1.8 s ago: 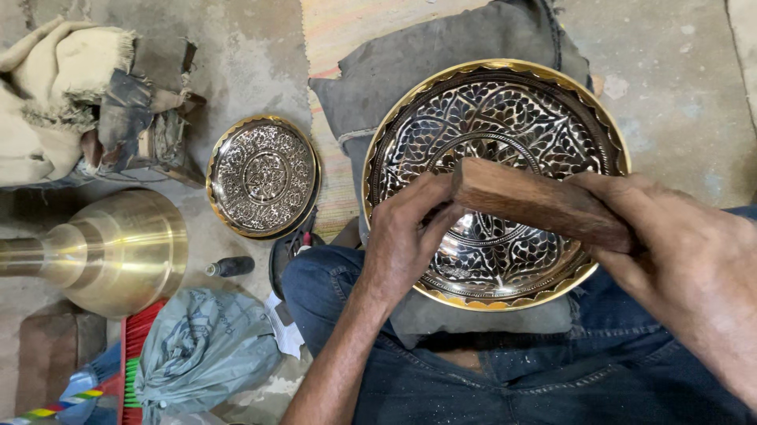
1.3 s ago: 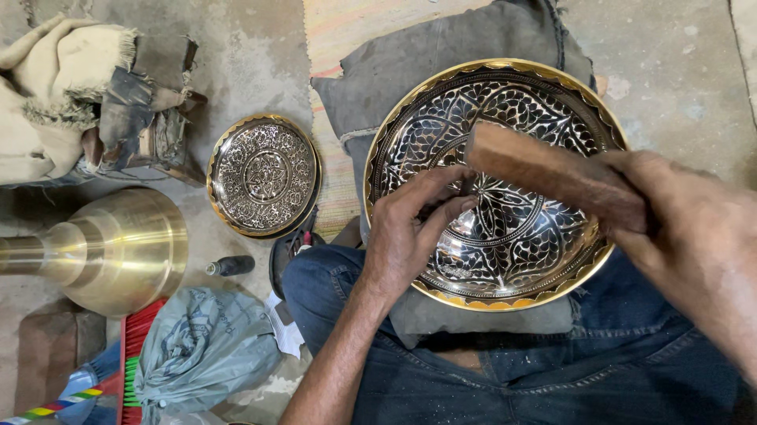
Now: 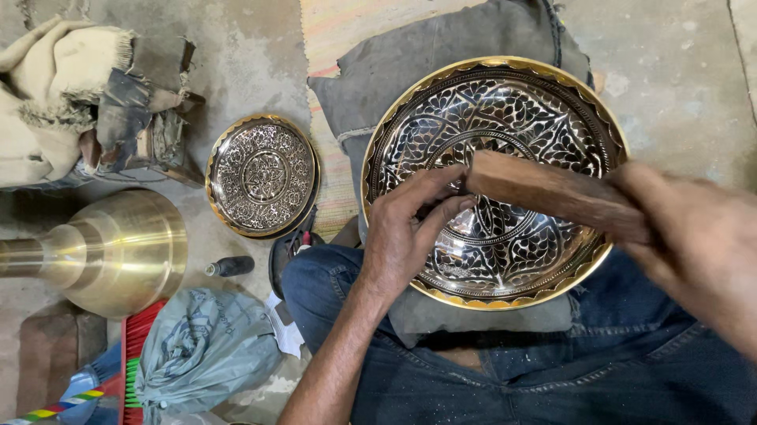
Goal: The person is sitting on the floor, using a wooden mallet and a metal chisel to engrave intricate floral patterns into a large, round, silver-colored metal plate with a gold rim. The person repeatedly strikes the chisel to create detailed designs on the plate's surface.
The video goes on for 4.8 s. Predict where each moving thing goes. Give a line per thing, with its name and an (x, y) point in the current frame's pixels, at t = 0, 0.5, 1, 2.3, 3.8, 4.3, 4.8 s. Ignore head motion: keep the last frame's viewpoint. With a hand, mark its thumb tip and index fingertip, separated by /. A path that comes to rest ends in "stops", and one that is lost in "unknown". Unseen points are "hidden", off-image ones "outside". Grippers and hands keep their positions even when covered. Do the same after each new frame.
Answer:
wooden mallet stick: (562, 196) (558, 197) (561, 189) (559, 213) (570, 179) (534, 168) (549, 166)
left hand: (466, 204)/(462, 171) (464, 205)/(462, 168) (466, 206)/(468, 172) (463, 200)/(468, 161) (468, 219)/(456, 189) stops
right hand: (619, 244)/(611, 191) (611, 240)/(611, 196) (603, 256)/(617, 211) (604, 254)/(612, 208) (624, 214)/(614, 151) (582, 179)/(580, 137) (606, 183)/(601, 139)

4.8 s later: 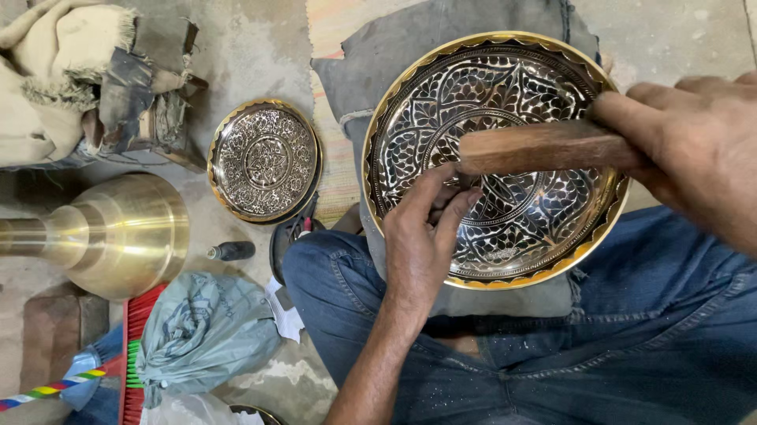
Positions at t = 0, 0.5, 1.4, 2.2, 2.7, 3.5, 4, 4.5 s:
wooden mallet stick: (554, 146) (551, 124) (542, 139) (537, 132) (547, 147) (543, 143) (548, 127) (551, 127)
right hand: (611, 164)/(607, 118) (611, 153)/(608, 97) (596, 165)/(600, 123) (598, 158)/(595, 110) (597, 163)/(597, 121) (601, 167)/(603, 124) (598, 160)/(598, 114) (593, 145)/(594, 99)

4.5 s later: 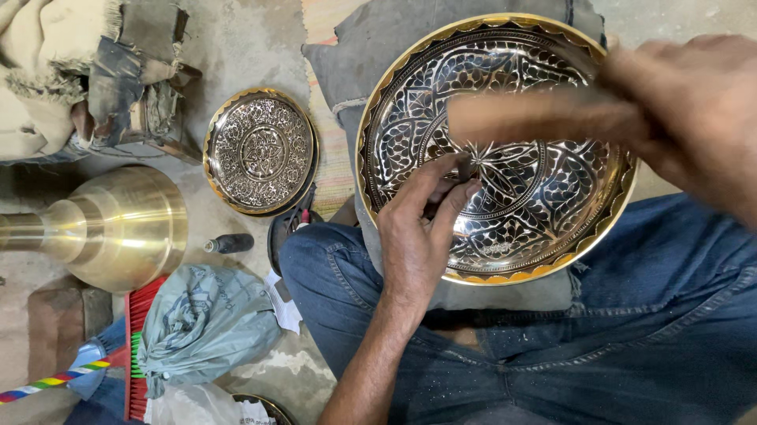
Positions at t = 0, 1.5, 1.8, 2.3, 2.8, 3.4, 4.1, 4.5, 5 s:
wooden mallet stick: (549, 117) (555, 144) (555, 121) (552, 149) (560, 153) (673, 167) (677, 124) (697, 114) (626, 194)
small metal chisel: (465, 169) (465, 172) (464, 166) (462, 169) (459, 170) (321, 155) (343, 160) (285, 173) (443, 203)
large engraved gold-rimmed plate: (496, 150) (496, 150) (496, 150) (496, 150) (496, 150) (496, 150) (493, 159) (482, 166) (469, 193)
left hand: (470, 190)/(458, 160) (471, 186)/(461, 154) (472, 186)/(460, 156) (465, 183)/(455, 151) (465, 179)/(458, 152) (323, 151)/(305, 142) (368, 149)/(352, 133) (302, 174)/(275, 169) (453, 221)/(437, 189)
right hand: (594, 136)/(595, 86) (610, 168)/(611, 132) (606, 150)/(613, 100) (609, 170)/(601, 121) (605, 175)/(600, 130) (679, 110)/(676, 130) (630, 124)/(634, 130) (620, 152)/(646, 143) (596, 229)/(632, 198)

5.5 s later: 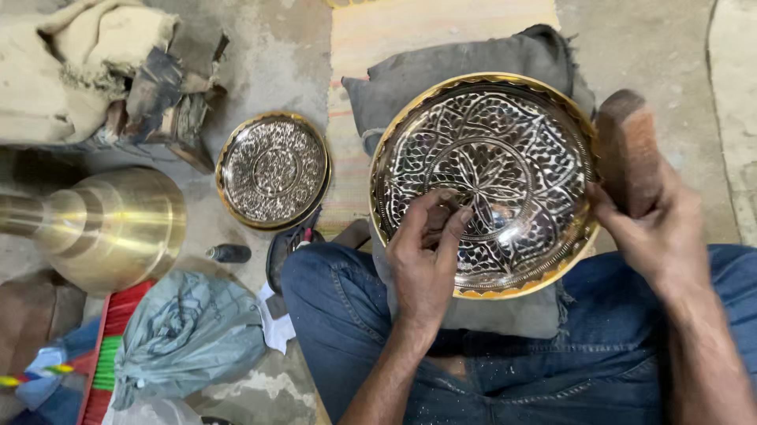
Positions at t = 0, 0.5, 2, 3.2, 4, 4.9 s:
wooden mallet stick: (629, 159) (596, 161) (523, 157) (521, 167) (519, 148) (529, 173)
left hand: (461, 219)/(448, 196) (471, 214)/(457, 194) (460, 207)/(450, 188) (466, 205)/(454, 186) stops
right hand: (589, 201)/(607, 170) (597, 199)/(628, 162) (570, 164)/(560, 119) (564, 168)/(554, 128) (562, 166)/(556, 126) (571, 181)/(563, 139)

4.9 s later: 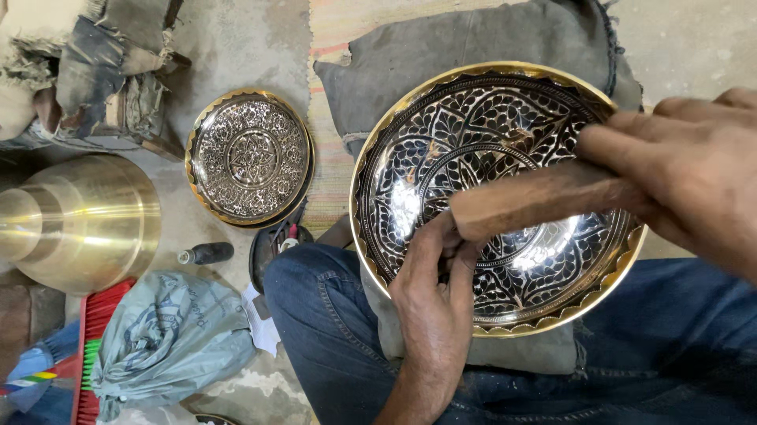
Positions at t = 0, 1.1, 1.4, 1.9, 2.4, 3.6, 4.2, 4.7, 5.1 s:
wooden mallet stick: (552, 196) (555, 204) (557, 159) (557, 171) (580, 142) (565, 193) (567, 203) (562, 219) (576, 233)
small metal chisel: hidden hidden (468, 225) (472, 224) (472, 225) (475, 225) (476, 229) (481, 240) (486, 248)
left hand: (469, 244)/(458, 215) (472, 244)/(461, 215) (469, 245)/(459, 216) (475, 245)/(465, 216) (472, 246)/(464, 215) (473, 242)/(467, 211) (476, 243)/(472, 212) (473, 249)/(469, 214) (485, 261)/(480, 222)
right hand: (609, 211)/(602, 154) (612, 219)/(610, 176) (625, 213)/(614, 175) (618, 213)/(612, 165) (595, 189)/(607, 144) (625, 227)/(618, 182) (625, 236)/(623, 187) (617, 242)/(618, 192) (643, 262)/(661, 225)

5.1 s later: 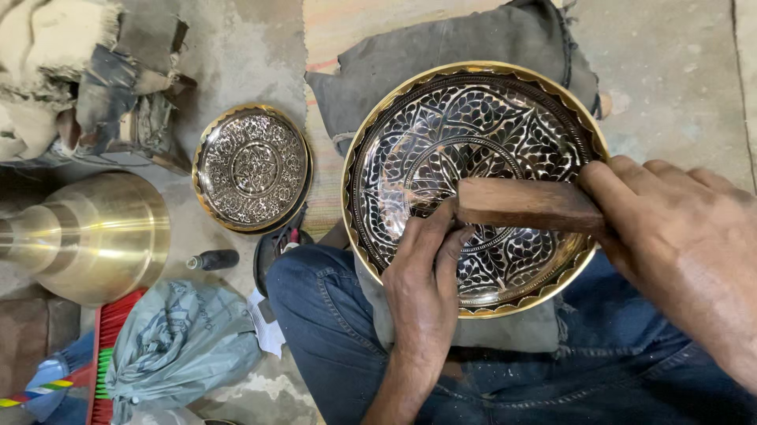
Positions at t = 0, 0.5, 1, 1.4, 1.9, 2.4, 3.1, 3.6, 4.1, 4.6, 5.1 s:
wooden mallet stick: (536, 205) (592, 253) (645, 237) (645, 155) (642, 173) (589, 191) (590, 196) (583, 199) (592, 190) (605, 170) (613, 169)
small metal chisel: (457, 223) (427, 246) (345, 238) (430, 276) (503, 213) (503, 206) (499, 206) (494, 209) (497, 205) stops
large engraved gold-rimmed plate: (477, 189) (477, 189) (469, 193) stops
left hand: (457, 235)/(449, 199) (436, 248)/(430, 221) (357, 243)/(336, 215) (446, 294)/(429, 259) (504, 236)/(497, 199) (499, 230)/(492, 193) (500, 227)/(493, 191) (499, 228)/(492, 189) stops
right hand: (595, 227)/(605, 190) (608, 286)/(644, 245) (593, 269)/(613, 238) (601, 203)/(628, 177) (626, 226)/(662, 169) (639, 224)/(641, 167) (644, 229)/(650, 191) (635, 236)/(642, 199) (629, 229)/(639, 193) (630, 233)/(640, 199) (635, 237)/(639, 200)

